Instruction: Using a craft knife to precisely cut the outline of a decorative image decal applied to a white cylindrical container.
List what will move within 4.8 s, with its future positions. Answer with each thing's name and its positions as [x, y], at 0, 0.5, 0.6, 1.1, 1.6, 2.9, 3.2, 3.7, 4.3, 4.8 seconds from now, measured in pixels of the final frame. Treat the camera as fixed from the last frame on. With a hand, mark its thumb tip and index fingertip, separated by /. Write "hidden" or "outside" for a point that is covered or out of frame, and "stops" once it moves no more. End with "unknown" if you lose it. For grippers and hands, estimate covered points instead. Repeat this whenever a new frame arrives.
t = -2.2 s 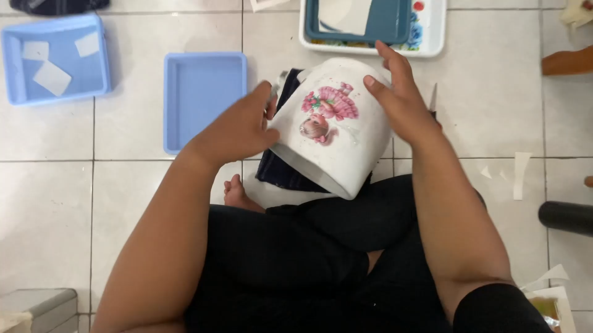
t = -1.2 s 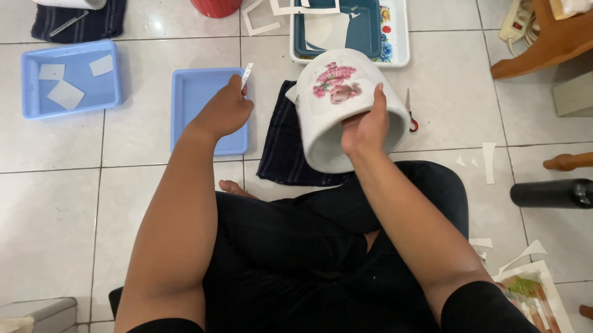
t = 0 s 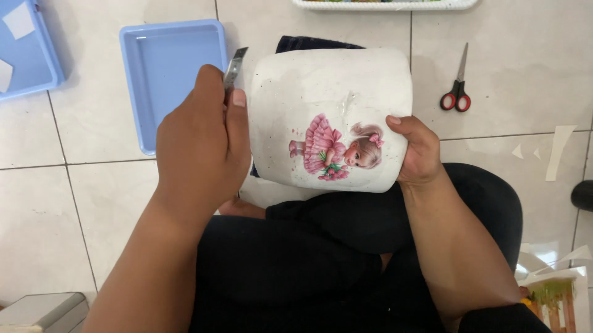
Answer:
white cylindrical pot with pink girl decal: [330, 120] [325, 105] [323, 105] [316, 100] stops
silver craft knife: [232, 76] [291, 119] [300, 126] [316, 141] [316, 138] [316, 138] [316, 138] [315, 138] [318, 137] [317, 134]
left hand: [235, 93]/[230, 101] [280, 145]/[273, 126] [284, 152]/[279, 125] [295, 169]/[297, 151] [298, 166]/[298, 149] [291, 168]/[293, 148] [292, 167]/[293, 142] [291, 166]/[293, 146] [297, 163]/[298, 150] [299, 160]/[298, 146]
right hand: [396, 124]/[364, 100] [401, 92]/[408, 45] [359, 119]/[423, 35] [347, 119]/[411, 27] [347, 121]/[405, 25] [345, 121]/[400, 28] stops

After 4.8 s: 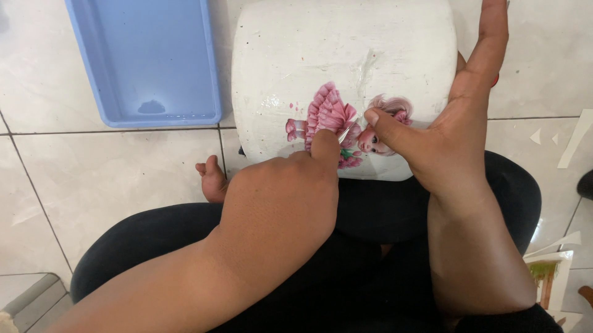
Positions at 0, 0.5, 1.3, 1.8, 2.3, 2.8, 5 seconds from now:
silver craft knife: [342, 137] [339, 135] [333, 136] [322, 65] [325, 75] [328, 85] [362, 69]
left hand: [317, 171]/[316, 151] [307, 172]/[307, 153] [306, 172]/[305, 143] [345, 110]/[301, 91] [284, 118]/[289, 93] [322, 110]/[300, 106] [372, 120]/[352, 102]
right hand: [378, 113]/[488, 4] [378, 112]/outside [373, 113]/[488, 1] [367, 115]/outside [373, 108]/outside [371, 115]/outside unknown

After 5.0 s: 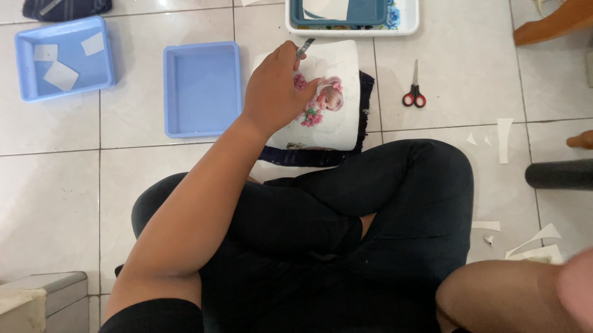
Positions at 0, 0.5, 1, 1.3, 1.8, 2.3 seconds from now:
white cylindrical pot with pink girl decal: [309, 96] [314, 96] [311, 91] [314, 96] [318, 72] [318, 72]
silver craft knife: [302, 50] [312, 56] [310, 54] [299, 57] [340, 126] [467, 186]
left hand: [315, 83]/[299, 64] [320, 86]/[308, 63] [317, 81]/[308, 59] [305, 66]/[296, 61] [348, 125]/[362, 128] [126, 212]/[106, 212]

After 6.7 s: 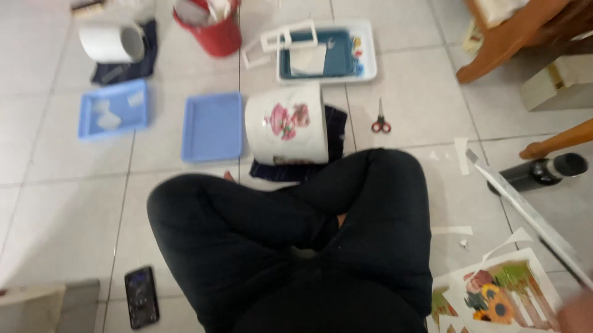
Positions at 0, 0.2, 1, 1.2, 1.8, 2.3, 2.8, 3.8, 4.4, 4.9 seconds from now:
white cylindrical pot with pink girl decal: [286, 125] [286, 125] [254, 129] [256, 126] [264, 144] [263, 141] [275, 134] [265, 146] stops
silver craft knife: hidden [400, 145] [212, 109] [230, 118] [209, 119] [198, 115] [191, 118] [255, 152] stops

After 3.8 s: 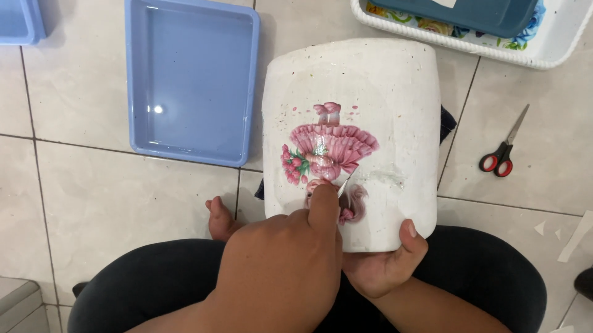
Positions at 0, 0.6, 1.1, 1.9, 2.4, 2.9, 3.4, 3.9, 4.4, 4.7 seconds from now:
left hand: [326, 230]/[319, 195] [323, 226]/[315, 201] [318, 228]/[316, 204] [320, 234]/[317, 197] [309, 228]/[316, 192] [310, 233]/[314, 197] [319, 231]/[319, 193] [322, 229]/[320, 194] stops
right hand: [406, 227]/[384, 174] [401, 228]/[383, 173] [401, 225]/[382, 173] [407, 225]/[386, 168] [412, 221]/[391, 163] [413, 222]/[393, 162] [411, 222]/[385, 166] [409, 223]/[388, 167] [404, 220]/[382, 167] [402, 221]/[383, 169]

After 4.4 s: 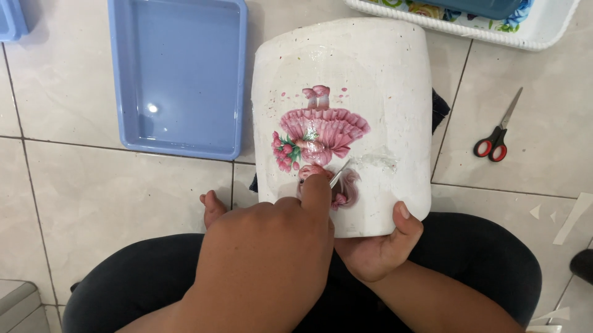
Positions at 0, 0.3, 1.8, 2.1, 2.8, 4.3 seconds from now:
white cylindrical pot with pink girl decal: [342, 127] [340, 128] [470, 299] [470, 299] [470, 299] [342, 187]
silver craft knife: [337, 177] [341, 174] [207, 173] outside hidden [275, 198]
left hand: [310, 221]/[308, 184] [313, 219]/[310, 195] [259, 192]/[233, 188] outside outside [255, 229]/[252, 208]
right hand: [400, 211]/[378, 156] [398, 212]/[378, 158] [290, 181]/[302, 170] [288, 168]/[308, 154] outside [485, 137]/[461, 138]

